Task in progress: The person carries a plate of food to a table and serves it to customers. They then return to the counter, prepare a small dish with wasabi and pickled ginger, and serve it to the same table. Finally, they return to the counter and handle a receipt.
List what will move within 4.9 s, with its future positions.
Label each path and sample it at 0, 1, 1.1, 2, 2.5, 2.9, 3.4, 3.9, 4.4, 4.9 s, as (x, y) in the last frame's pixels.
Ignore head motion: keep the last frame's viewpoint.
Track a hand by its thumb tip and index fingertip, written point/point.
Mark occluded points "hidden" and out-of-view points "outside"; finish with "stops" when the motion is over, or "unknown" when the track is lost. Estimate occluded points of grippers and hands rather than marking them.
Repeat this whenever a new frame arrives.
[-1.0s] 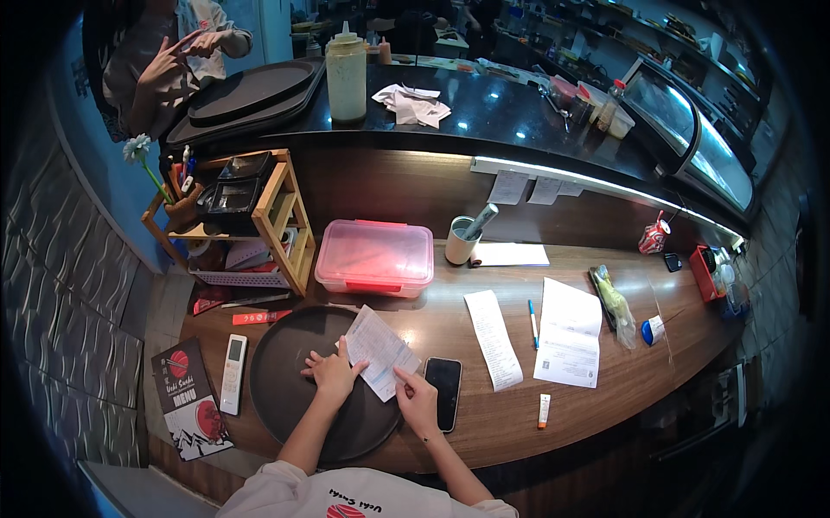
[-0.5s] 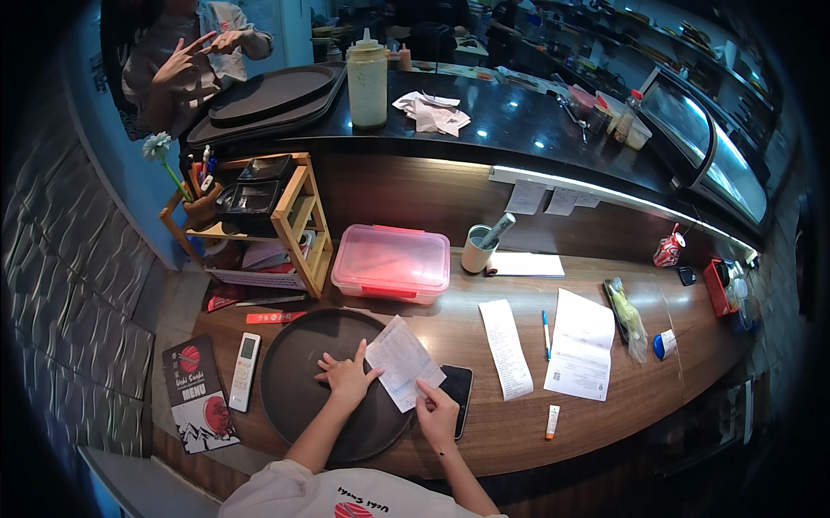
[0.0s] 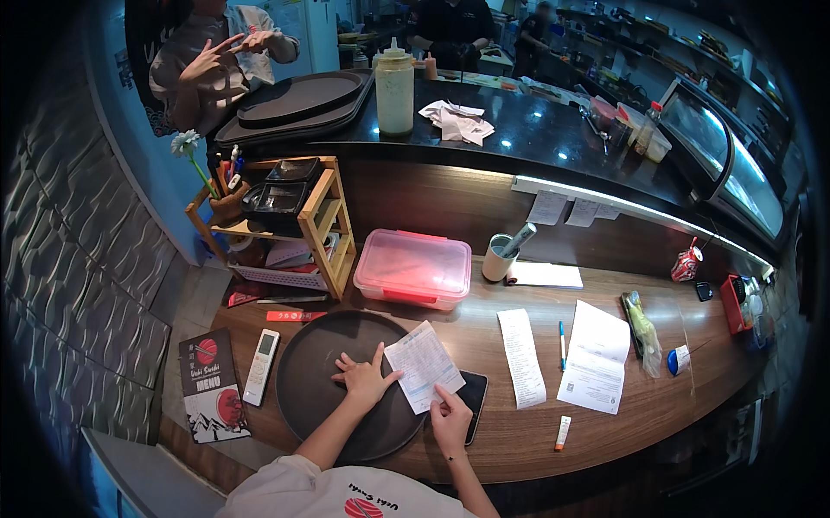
small creased white receipt: (423, 366) (430, 374) (430, 374) (426, 368) (423, 366) (422, 365) (446, 329) (388, 211) (360, 208) (361, 212)
left hand: (404, 375)/(379, 344) (407, 383)/(388, 354) (407, 384)/(388, 356) (407, 380)/(386, 350) (410, 381)/(384, 345) (410, 384)/(390, 351) (343, 357)/(333, 331) (280, 409)/(266, 395) stops
right hand: (435, 402)/(437, 385) (439, 407)/(442, 390) (440, 409)/(443, 391) (437, 403)/(440, 385) (436, 402)/(439, 383) (438, 405)/(440, 386) (472, 371)/(469, 354) (420, 240)/(410, 222) (372, 222)/(369, 216) (372, 224)/(364, 215)

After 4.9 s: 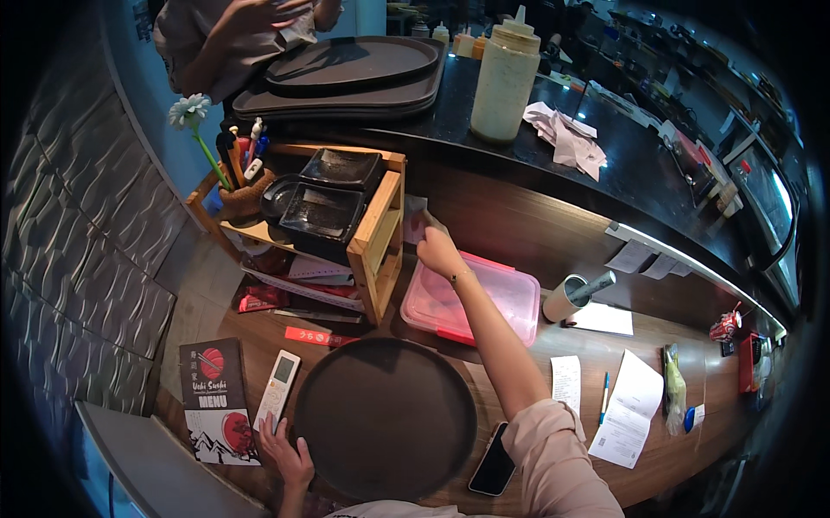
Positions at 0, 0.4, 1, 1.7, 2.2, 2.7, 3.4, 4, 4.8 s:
small creased white receipt: (415, 219) (415, 222) (418, 239) stops
left hand: (300, 438)/(282, 420) (301, 439)/(282, 420) (299, 436)/(280, 419) (277, 421)/(260, 408) (260, 422)/(255, 415) (270, 428)/(259, 421) (271, 428)/(259, 420) (275, 429)/(263, 422) (273, 427)/(258, 417)
right hand: (426, 235)/(416, 221) (429, 247)/(426, 241) (473, 347)/(467, 324) (530, 503)/(531, 495) (547, 498)/(549, 490) (541, 494)/(542, 487) stops

